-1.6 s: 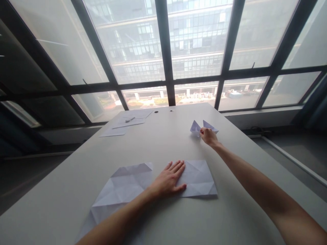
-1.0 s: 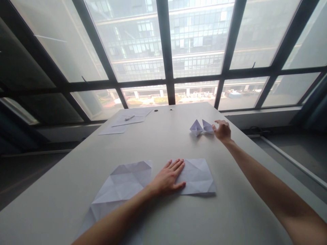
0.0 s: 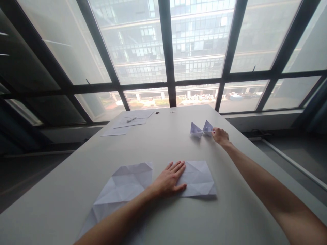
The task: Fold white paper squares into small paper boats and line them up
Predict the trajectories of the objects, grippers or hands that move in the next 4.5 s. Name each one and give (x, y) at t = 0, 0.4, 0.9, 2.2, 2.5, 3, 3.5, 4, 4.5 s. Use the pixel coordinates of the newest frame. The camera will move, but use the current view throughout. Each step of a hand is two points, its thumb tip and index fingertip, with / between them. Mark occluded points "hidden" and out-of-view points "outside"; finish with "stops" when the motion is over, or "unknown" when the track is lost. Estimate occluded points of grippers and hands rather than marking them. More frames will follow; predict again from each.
folded white paper sheet: (193, 179) (193, 179) (193, 179) (187, 181) (187, 181) (187, 178) stops
right hand: (211, 132)/(213, 131) (205, 135)/(208, 130) (201, 138)/(200, 132) (185, 175)/(183, 162) (184, 176)/(185, 161) (188, 169)/(187, 156) (187, 169)/(188, 157) (185, 174)/(183, 160) (192, 167)/(196, 155)

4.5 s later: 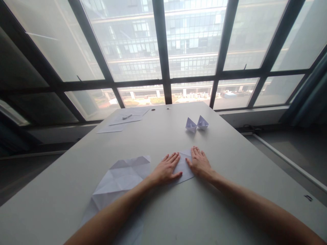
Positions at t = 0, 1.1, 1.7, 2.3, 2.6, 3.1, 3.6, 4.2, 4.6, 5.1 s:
right hand: (187, 159)/(191, 148) (179, 168)/(176, 154) (183, 162)/(185, 151) unknown

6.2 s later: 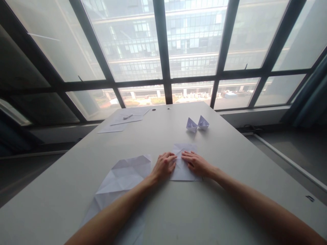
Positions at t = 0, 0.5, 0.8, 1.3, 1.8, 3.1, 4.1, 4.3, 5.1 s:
left hand: (176, 162)/(179, 157) (177, 166)/(178, 155) (176, 165)/(178, 157) (173, 156)/(173, 158) (176, 162)/(178, 151) (182, 169)/(182, 155) stops
right hand: (188, 164)/(180, 158) (187, 165)/(183, 154) (187, 164)/(183, 154) (189, 155)/(187, 155) (189, 154)/(187, 148) (182, 166)/(181, 153) unknown

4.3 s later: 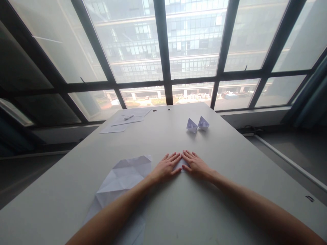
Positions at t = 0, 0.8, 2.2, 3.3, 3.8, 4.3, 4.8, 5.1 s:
right hand: (183, 166)/(181, 153) (183, 166)/(181, 154) (183, 166)/(181, 154) (183, 165)/(184, 153) (184, 163)/(187, 150) (184, 164)/(181, 154) stops

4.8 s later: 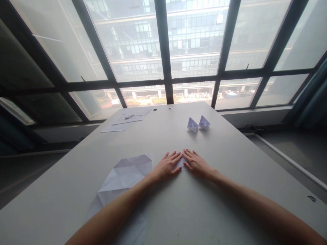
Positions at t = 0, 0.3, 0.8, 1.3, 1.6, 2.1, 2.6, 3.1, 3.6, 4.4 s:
right hand: (184, 164)/(182, 152) (184, 164)/(182, 153) (182, 166)/(181, 153) (182, 166)/(180, 154) (182, 166)/(180, 153) (183, 162)/(187, 150) (184, 161)/(189, 150) (182, 166)/(180, 153) (183, 165)/(182, 153) (184, 163)/(186, 151)

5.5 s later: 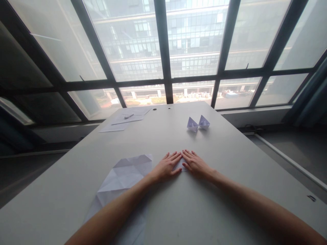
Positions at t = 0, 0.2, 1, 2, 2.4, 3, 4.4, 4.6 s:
right hand: (183, 164)/(181, 153) (183, 164)/(181, 153) (183, 163)/(186, 151) (183, 163)/(185, 152) (183, 164)/(184, 152) (183, 163)/(187, 151) (184, 162)/(190, 150) (184, 162)/(187, 149)

